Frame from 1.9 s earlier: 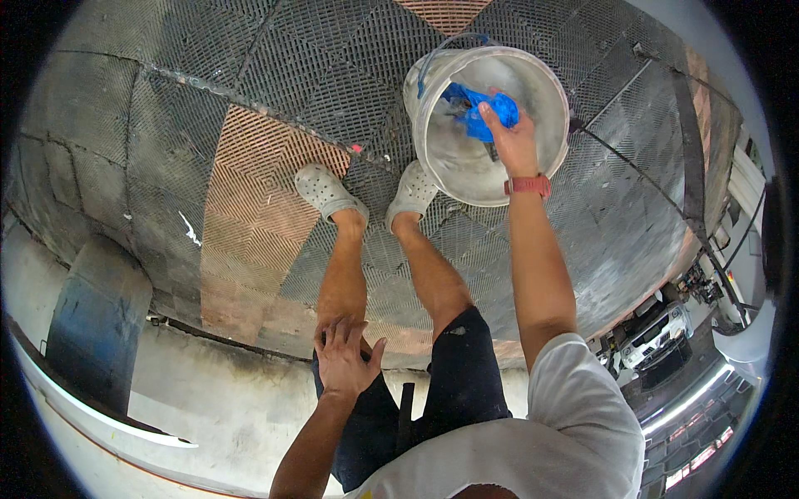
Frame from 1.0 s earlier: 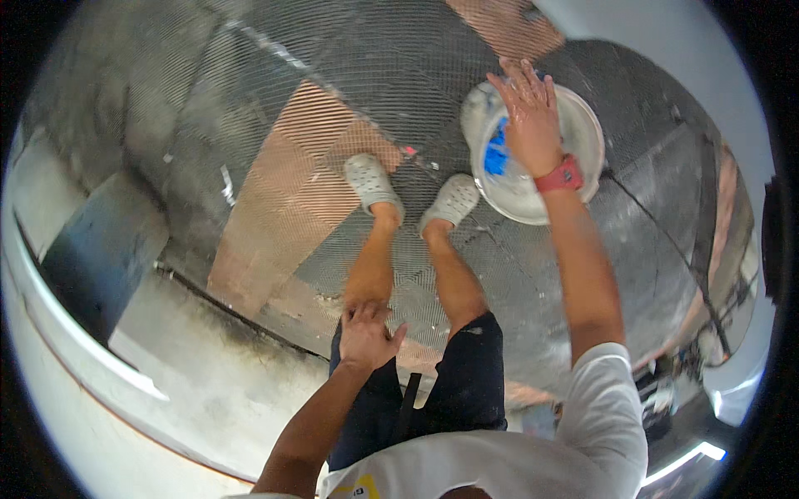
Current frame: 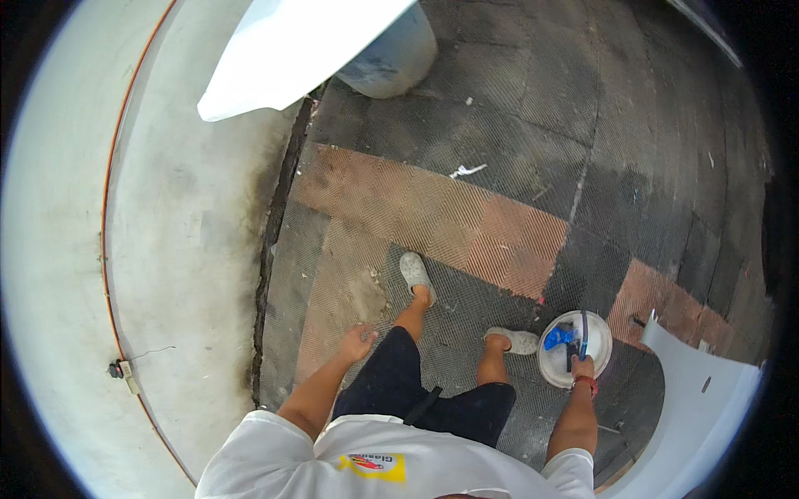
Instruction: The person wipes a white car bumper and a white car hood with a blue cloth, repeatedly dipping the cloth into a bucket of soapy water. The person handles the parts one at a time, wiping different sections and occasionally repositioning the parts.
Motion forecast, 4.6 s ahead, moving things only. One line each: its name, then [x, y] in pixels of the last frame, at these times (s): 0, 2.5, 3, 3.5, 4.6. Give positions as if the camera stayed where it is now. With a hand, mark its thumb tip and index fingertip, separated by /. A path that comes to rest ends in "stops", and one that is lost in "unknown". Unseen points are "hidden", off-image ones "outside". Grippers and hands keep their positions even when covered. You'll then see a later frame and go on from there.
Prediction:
white plastic bucket: [574, 348] [415, 167] stops
right hand: [572, 356]/[582, 359] [464, 300]/[486, 308] [444, 298]/[467, 304] [451, 278]/[473, 283] [331, 245]/[350, 253]

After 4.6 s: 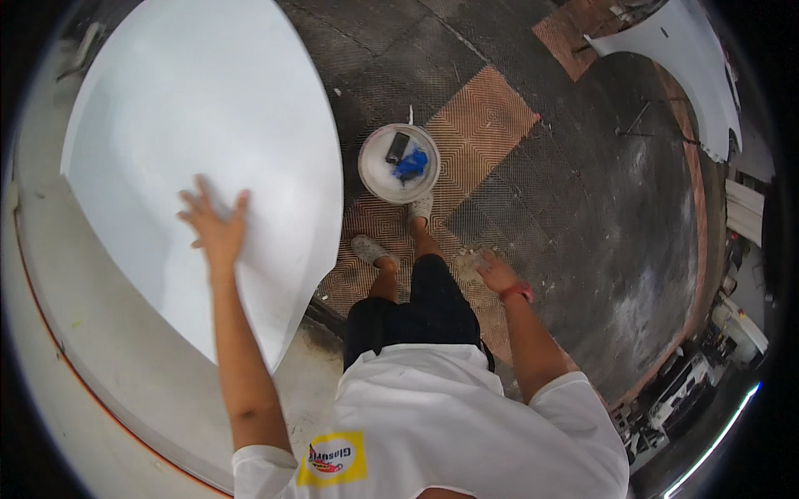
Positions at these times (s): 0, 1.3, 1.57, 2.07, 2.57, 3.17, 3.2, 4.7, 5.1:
blue cloth: [411, 165] [400, 173] [393, 174] [394, 175] [415, 131] [195, 198] [205, 186] [225, 77] [163, 262]
left hand: [249, 196]/[202, 181] [220, 213]/[168, 214] [221, 217]/[171, 216] [221, 200]/[169, 196] [258, 188]/[194, 173] [236, 225]/[212, 204] [235, 231]/[210, 210] [267, 349]/[265, 378] [263, 348]/[261, 376]
right hand: [476, 267]/[482, 253] [402, 174]/[404, 167] [390, 176]/[389, 166] [402, 173]/[398, 169] [427, 135]/[420, 123] [180, 173]/[183, 145] [193, 156]/[198, 124] [187, 68]/[186, 50] [147, 267]/[137, 261]

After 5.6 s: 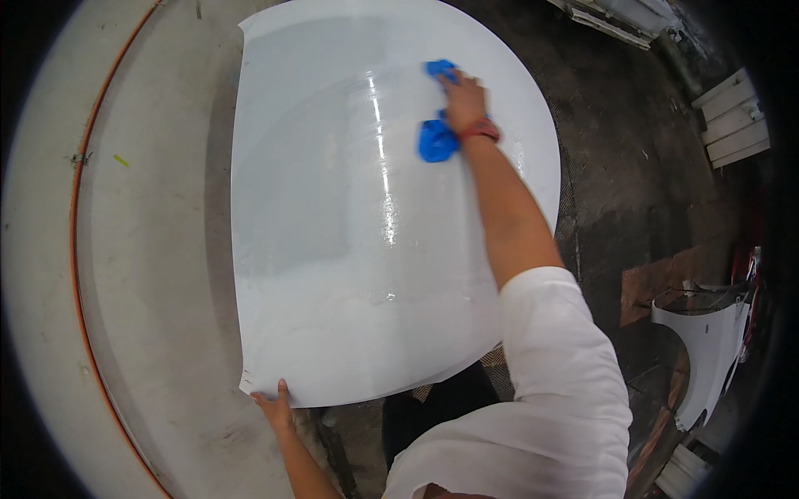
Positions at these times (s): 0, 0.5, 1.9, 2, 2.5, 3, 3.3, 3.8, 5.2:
blue cloth: [439, 119] [534, 206] [418, 289] [437, 286] [256, 368] [283, 370] [282, 387] [345, 371] [300, 383]
left hand: [282, 383]/[252, 394] [282, 377]/[251, 388] [265, 394]/[267, 381] [267, 395]/[269, 381] [252, 396]/[268, 381] [247, 395]/[271, 380] [243, 394]/[270, 380] [242, 391]/[268, 378] [257, 384]/[263, 376]
right hand: [448, 111]/[436, 78] [533, 214]/[543, 192] [420, 305]/[425, 295] [432, 299]/[438, 287] [263, 380]/[247, 373] [293, 379]/[276, 373] [297, 399]/[280, 389] [349, 382]/[333, 368] [300, 398]/[290, 389]

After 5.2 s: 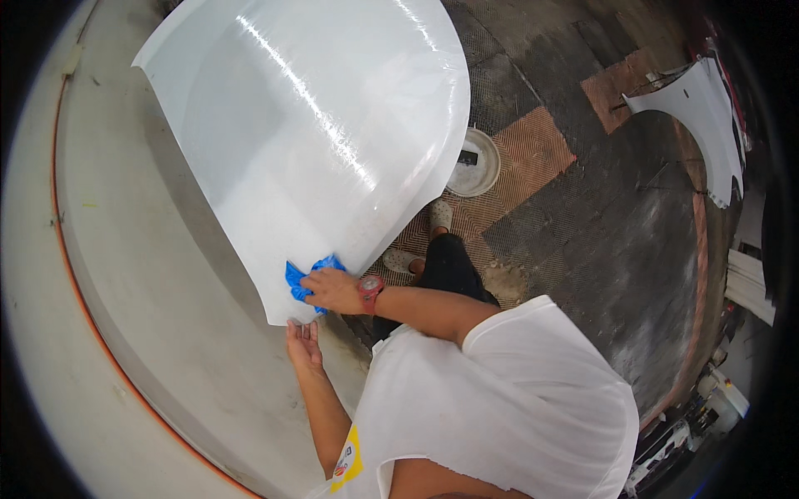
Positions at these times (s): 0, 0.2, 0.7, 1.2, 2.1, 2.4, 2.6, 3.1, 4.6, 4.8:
blue cloth: [312, 279] [382, 194] [360, 113] [440, 34] [299, 137] [297, 163] [306, 164] [303, 151] [308, 164] [308, 164]
left hand: [285, 320]/[291, 314] [289, 318]/[291, 316] [284, 325]/[286, 325] [283, 329]/[284, 329] [292, 321]/[289, 316] [298, 304]/[286, 310] [301, 287]/[267, 298] [335, 167]/[302, 139] [566, 188]/[550, 183] [579, 159]/[566, 153]
right hand: [321, 297]/[308, 294] [382, 209]/[369, 202] [353, 125]/[344, 114] [444, 45]/[440, 24] [303, 156]/[284, 145] [331, 197]/[302, 173] [415, 182]/[409, 144] [539, 321]/[550, 318] [573, 344]/[569, 348] [597, 326]/[592, 329]

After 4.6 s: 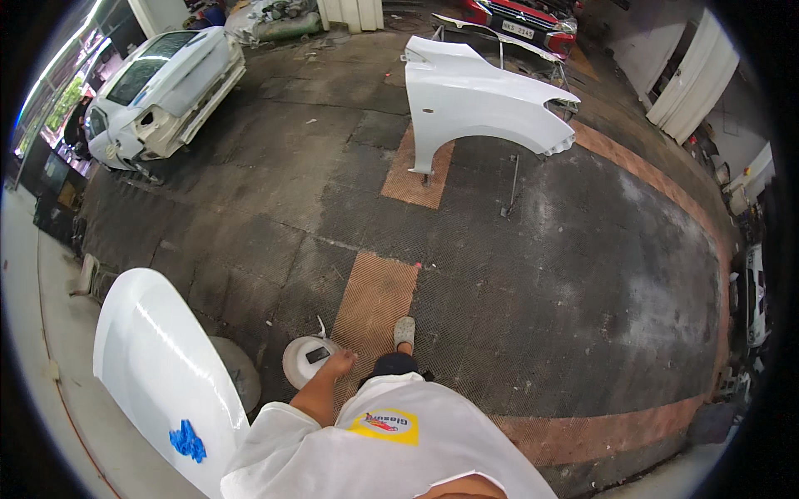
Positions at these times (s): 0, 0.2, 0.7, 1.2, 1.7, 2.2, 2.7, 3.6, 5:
black sanding block: [317, 354] [317, 354] [317, 354] [317, 354] [317, 354] [317, 354] [317, 354] [317, 354] [281, 349]
left hand: [361, 349]/[354, 351] [358, 314]/[351, 313] [372, 291]/[364, 295] [376, 335]/[369, 342] [385, 348]/[387, 357] [335, 329]/[332, 338] [488, 386]/[496, 386] [408, 445]/[406, 448] [328, 372]/[321, 370]
right hand: [503, 435]/[509, 435] [510, 409]/[513, 410] [527, 369]/[529, 369] [537, 268]/[539, 270] [496, 242]/[498, 239] [403, 188]/[403, 185] [391, 247]/[389, 241] [324, 385]/[320, 376] [289, 350]/[279, 345]

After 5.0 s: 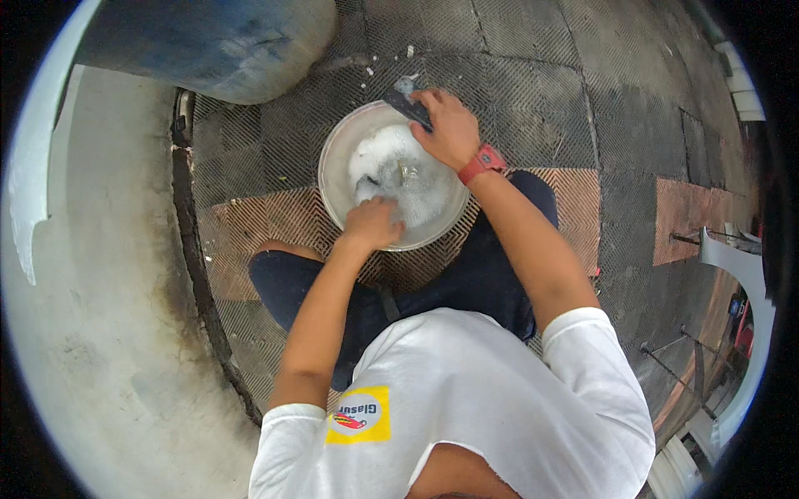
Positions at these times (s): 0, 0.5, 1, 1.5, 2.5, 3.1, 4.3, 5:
left hand: [398, 220]/[391, 201] [400, 192]/[389, 185] [411, 174]/[413, 171] [372, 157]/[389, 138] [395, 187]/[387, 184] [401, 204]/[397, 202] [378, 160]/[369, 142] [424, 181]/[417, 178]

